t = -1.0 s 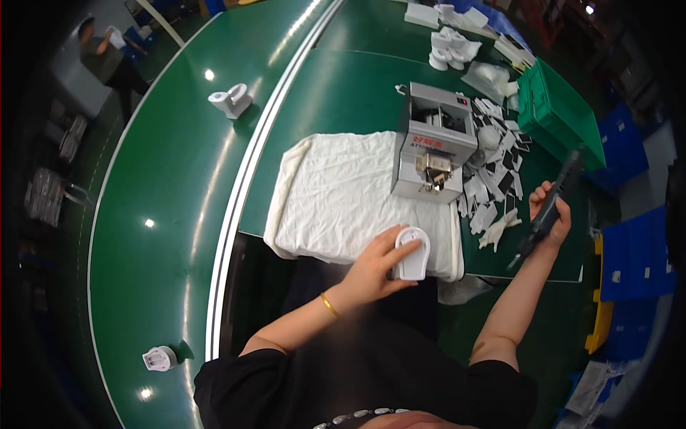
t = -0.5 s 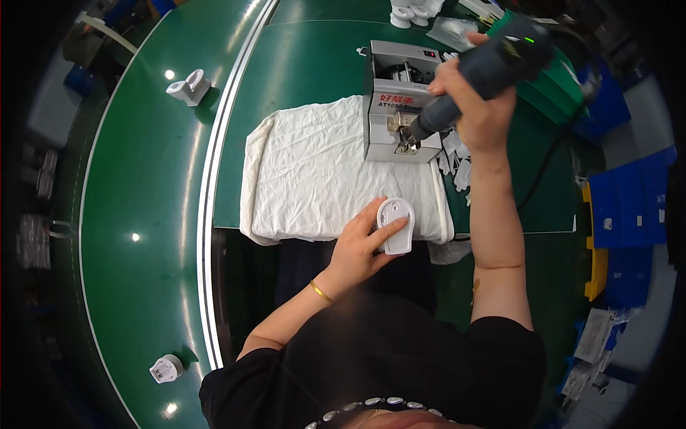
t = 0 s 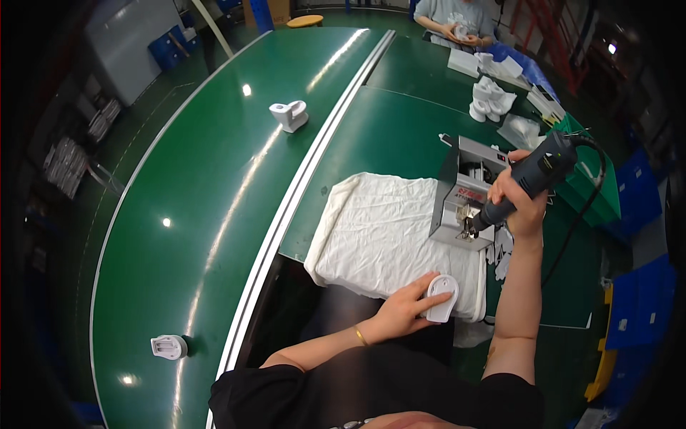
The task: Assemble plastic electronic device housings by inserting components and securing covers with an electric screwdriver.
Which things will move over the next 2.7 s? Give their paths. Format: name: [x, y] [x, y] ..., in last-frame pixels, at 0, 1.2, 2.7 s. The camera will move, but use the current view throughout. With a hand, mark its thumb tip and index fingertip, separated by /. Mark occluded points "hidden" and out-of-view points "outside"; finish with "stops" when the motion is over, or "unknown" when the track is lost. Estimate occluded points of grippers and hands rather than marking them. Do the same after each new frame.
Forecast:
black electric screwdriver: [525, 180] [524, 269] [515, 254]
right hand: [504, 182]/[510, 151] [494, 262]/[512, 234] [480, 260]/[492, 218]

